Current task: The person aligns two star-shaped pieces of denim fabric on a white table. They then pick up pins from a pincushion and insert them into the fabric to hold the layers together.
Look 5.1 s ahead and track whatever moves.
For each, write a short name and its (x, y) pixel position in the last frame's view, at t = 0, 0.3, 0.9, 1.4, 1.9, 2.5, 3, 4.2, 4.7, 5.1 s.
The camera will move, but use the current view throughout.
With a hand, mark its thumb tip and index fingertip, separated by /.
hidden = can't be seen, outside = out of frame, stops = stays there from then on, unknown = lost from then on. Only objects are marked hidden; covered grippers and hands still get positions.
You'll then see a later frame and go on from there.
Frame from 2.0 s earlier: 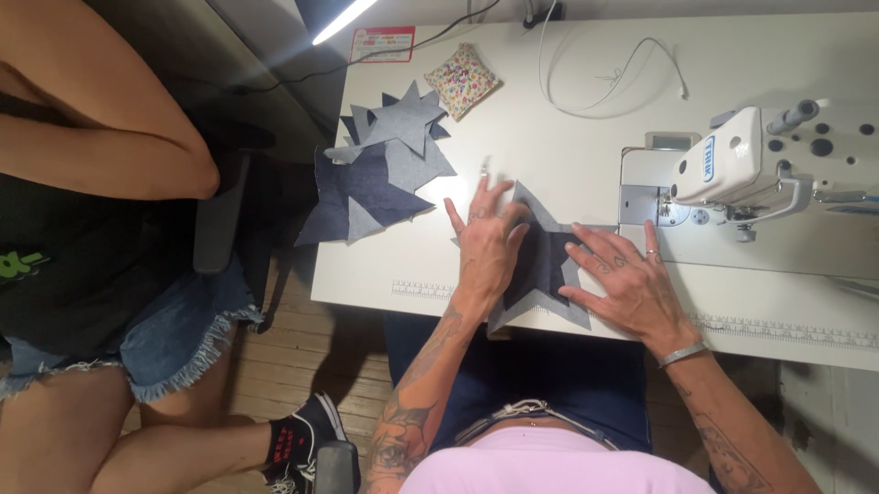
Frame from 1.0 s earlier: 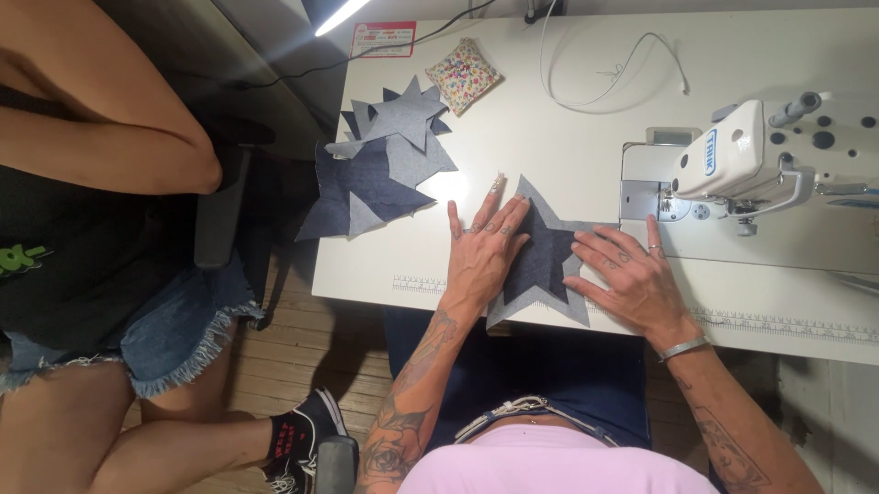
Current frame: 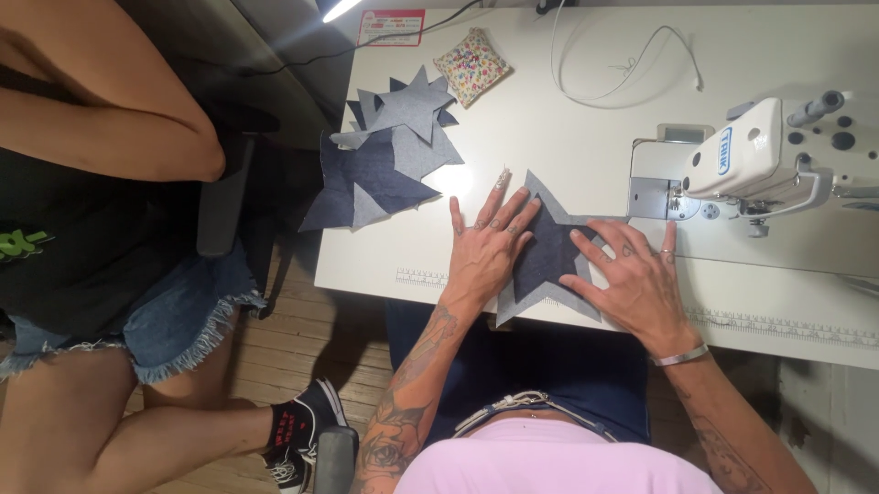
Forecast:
left hand: (532, 232)/(541, 201) (526, 230)/(534, 196) (490, 257)/(486, 225) (501, 254)/(493, 222) (512, 262)/(502, 235) (512, 267)/(497, 230) (524, 283)/(500, 228) (506, 322)/(509, 310) (528, 284)/(529, 263) (529, 285)/(530, 265)
right hand: (562, 280)/(570, 236) (562, 281)/(572, 236) (562, 279)/(571, 238) (560, 281)/(567, 238) (560, 282)/(568, 236) (561, 281)/(570, 237) (559, 286)/(541, 254) (542, 287)/(520, 252) (552, 288)/(533, 240) (573, 274)/(562, 240)

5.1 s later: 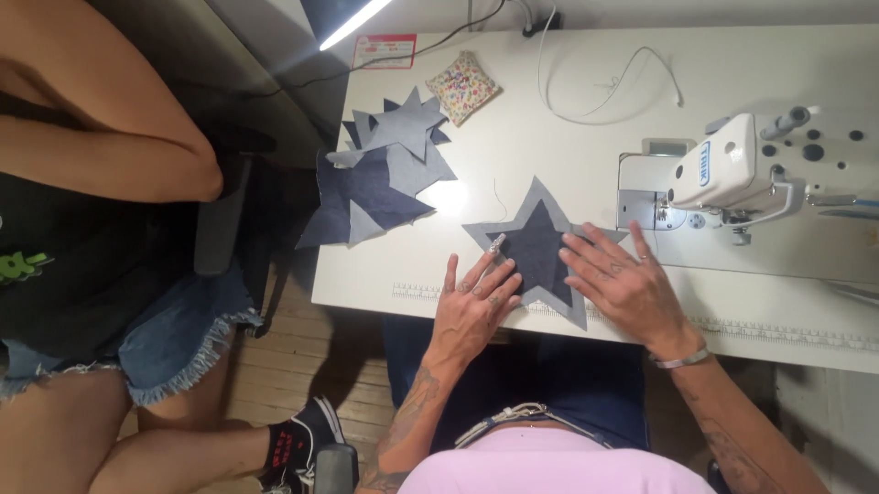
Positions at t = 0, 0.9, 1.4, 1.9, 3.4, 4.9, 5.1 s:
layered dark and light denim stars: (541, 252) (522, 262) (528, 259) (532, 261) (532, 257) (571, 261) (572, 261)
floral pincushion: (463, 88) (463, 88) (451, 85) (486, 117) (486, 138) stops
left hand: (522, 296)/(522, 276) (517, 276)/(529, 250) (524, 276)/(532, 250) (529, 279)/(535, 245) (528, 279)/(536, 248) (534, 259)/(524, 227) (538, 257)/(523, 232)
right hand: (564, 283)/(553, 251) (507, 117)/(504, 106) (467, 88)/(468, 92) (510, 151)/(515, 150) (470, 112)/(474, 111) (593, 251)/(590, 254) (585, 254)/(583, 252)

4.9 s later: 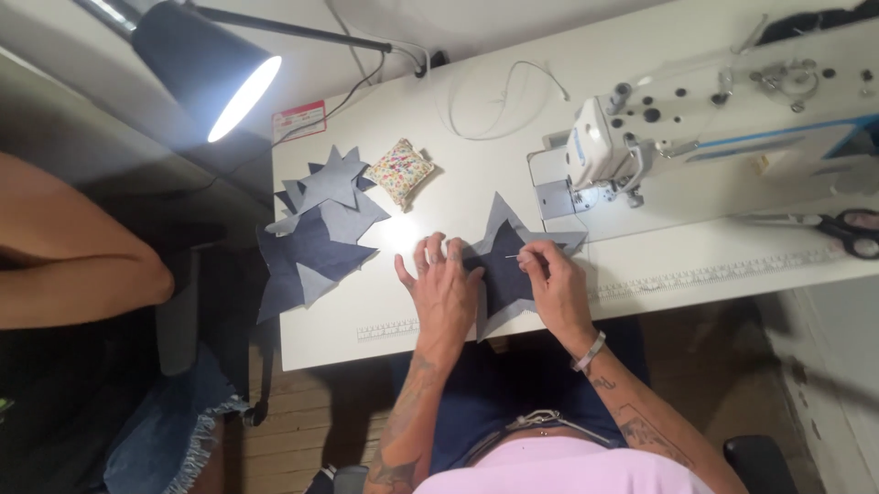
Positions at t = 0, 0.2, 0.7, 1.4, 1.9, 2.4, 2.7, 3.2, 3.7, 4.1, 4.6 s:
sewing pin: (512, 257) (509, 259) (507, 261) (499, 260) (497, 262) (496, 260) (500, 261) (490, 265) hidden hidden hidden
left hand: (478, 272)/(460, 246) (480, 270)/(460, 251) (484, 262)/(462, 242) (486, 262)/(461, 243) (496, 266)/(469, 249) (497, 263)/(480, 245) (503, 266)/(485, 244) (464, 268)/(444, 253) (447, 266)/(432, 256) (449, 259)/(437, 244) (445, 265)/(439, 244)
right hand: (523, 251)/(523, 254) (517, 255)/(517, 254) (516, 256)/(517, 257) (502, 260)/(505, 261) (498, 265)/(500, 266) (502, 260)/(503, 261) (504, 259)/(503, 261) (501, 253)/(496, 252) (488, 268)/(465, 262) (493, 266)/(464, 263) (471, 236)/(465, 237)

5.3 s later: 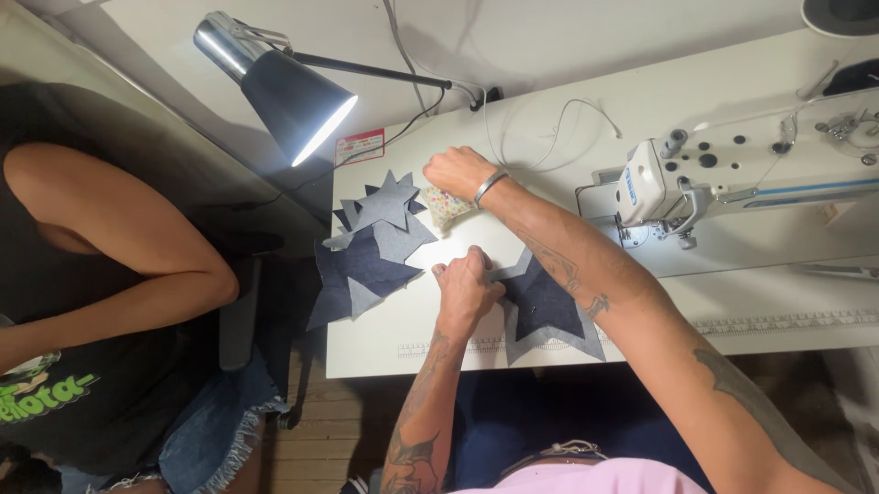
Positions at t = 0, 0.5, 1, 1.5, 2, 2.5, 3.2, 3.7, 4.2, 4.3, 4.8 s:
left hand: (493, 290)/(487, 271) (498, 298)/(494, 283) (500, 296)/(498, 288) (517, 293)/(509, 284) (516, 295)/(508, 286) (524, 295)/(520, 284) (530, 291)/(521, 281) (532, 294)/(520, 282) (500, 310)/(510, 288) (501, 326)/(509, 304) (510, 298)/(498, 276)
right hand: (440, 177)/(441, 178) (535, 267)/(535, 276) (537, 292)/(536, 293) (540, 291)/(540, 293) (540, 293)/(540, 291) (540, 291)/(541, 293) (549, 287)/(547, 290) (546, 288)/(541, 288) (554, 294)/(543, 281) (546, 294)/(533, 280) (552, 283)/(533, 281)

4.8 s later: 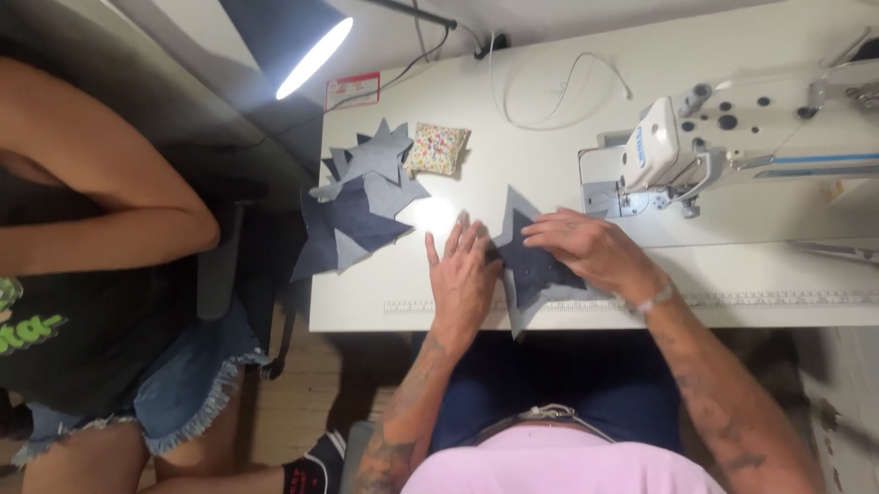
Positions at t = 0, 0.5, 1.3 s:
left hand: (501, 265)/(490, 242) (514, 268)/(488, 250) (496, 268)/(480, 258)
right hand: (545, 252)/(526, 249) (538, 280)/(530, 265) (507, 219)/(505, 214)

